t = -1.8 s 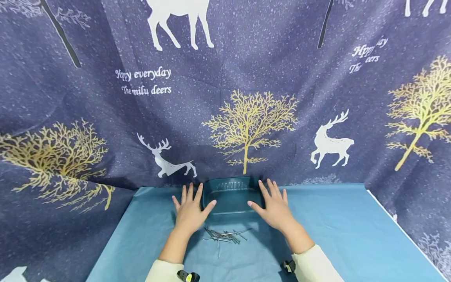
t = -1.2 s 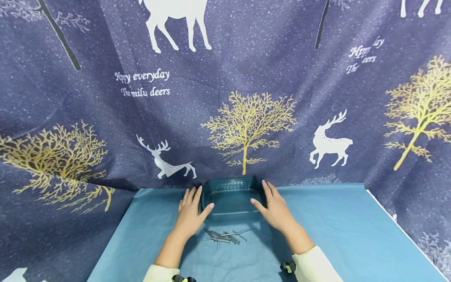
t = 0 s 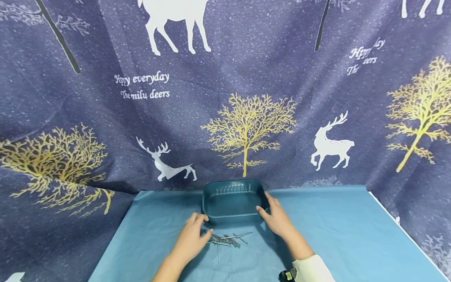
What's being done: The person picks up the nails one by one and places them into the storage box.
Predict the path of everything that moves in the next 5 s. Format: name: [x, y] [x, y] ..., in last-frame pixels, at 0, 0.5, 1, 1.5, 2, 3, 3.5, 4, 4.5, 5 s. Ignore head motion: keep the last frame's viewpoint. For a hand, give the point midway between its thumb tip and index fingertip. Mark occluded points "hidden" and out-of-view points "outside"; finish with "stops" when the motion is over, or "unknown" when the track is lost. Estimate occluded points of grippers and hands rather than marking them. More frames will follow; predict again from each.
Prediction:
silver metal nail: [211, 242] [212, 241] [214, 241] [215, 242] [214, 241] [214, 227] [216, 210] [217, 205] hidden hidden
left hand: [209, 227] [211, 241] [208, 245] [209, 246] [209, 245] [209, 232] [211, 215] [213, 210] [219, 205] [221, 209]

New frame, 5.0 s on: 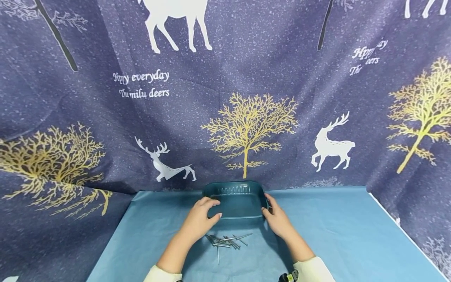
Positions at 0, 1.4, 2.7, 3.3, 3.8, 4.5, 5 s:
silver metal nail: hidden [222, 245] [223, 246] [223, 246] [224, 243] [225, 236] [224, 225]
left hand: [220, 210] [216, 235] [214, 249] [215, 247] [215, 245] [217, 237] [216, 228]

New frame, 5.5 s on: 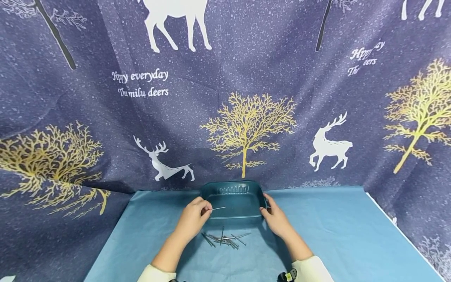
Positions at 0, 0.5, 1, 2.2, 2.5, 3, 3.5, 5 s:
left hand: [211, 212] [212, 206] [215, 198] [218, 222] [219, 226] [222, 238] [222, 243] [219, 242]

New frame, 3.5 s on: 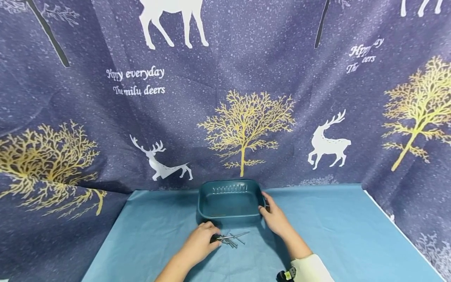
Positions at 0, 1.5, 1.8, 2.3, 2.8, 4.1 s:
silver metal nail: hidden [224, 239] [222, 235] [224, 231] [226, 219] [222, 197]
left hand: [221, 242] [217, 241] [215, 238] [216, 233] [216, 222] [215, 199]

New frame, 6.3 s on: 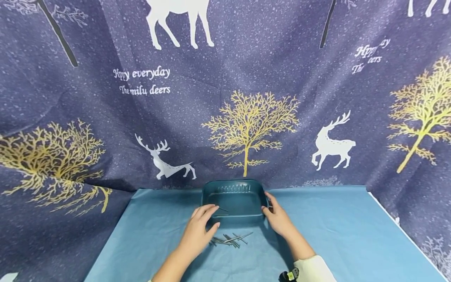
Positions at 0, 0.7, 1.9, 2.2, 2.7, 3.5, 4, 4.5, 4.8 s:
silver metal nail: hidden hidden [218, 242] [218, 243] [218, 243] [217, 239] [218, 233] [219, 226] [220, 214]
left hand: [219, 216] [220, 236] [212, 245] [212, 246] [213, 247] [213, 243] [214, 237] [215, 231] [217, 219]

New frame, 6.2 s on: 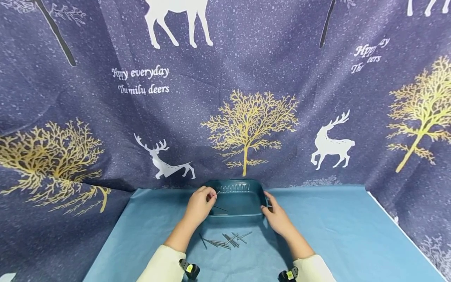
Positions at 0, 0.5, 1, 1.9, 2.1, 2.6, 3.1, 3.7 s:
silver metal nail: [218, 193] [221, 210] stops
left hand: [215, 198] [217, 188] [216, 190] [214, 208] [213, 212] [210, 227] [203, 238] [202, 245]

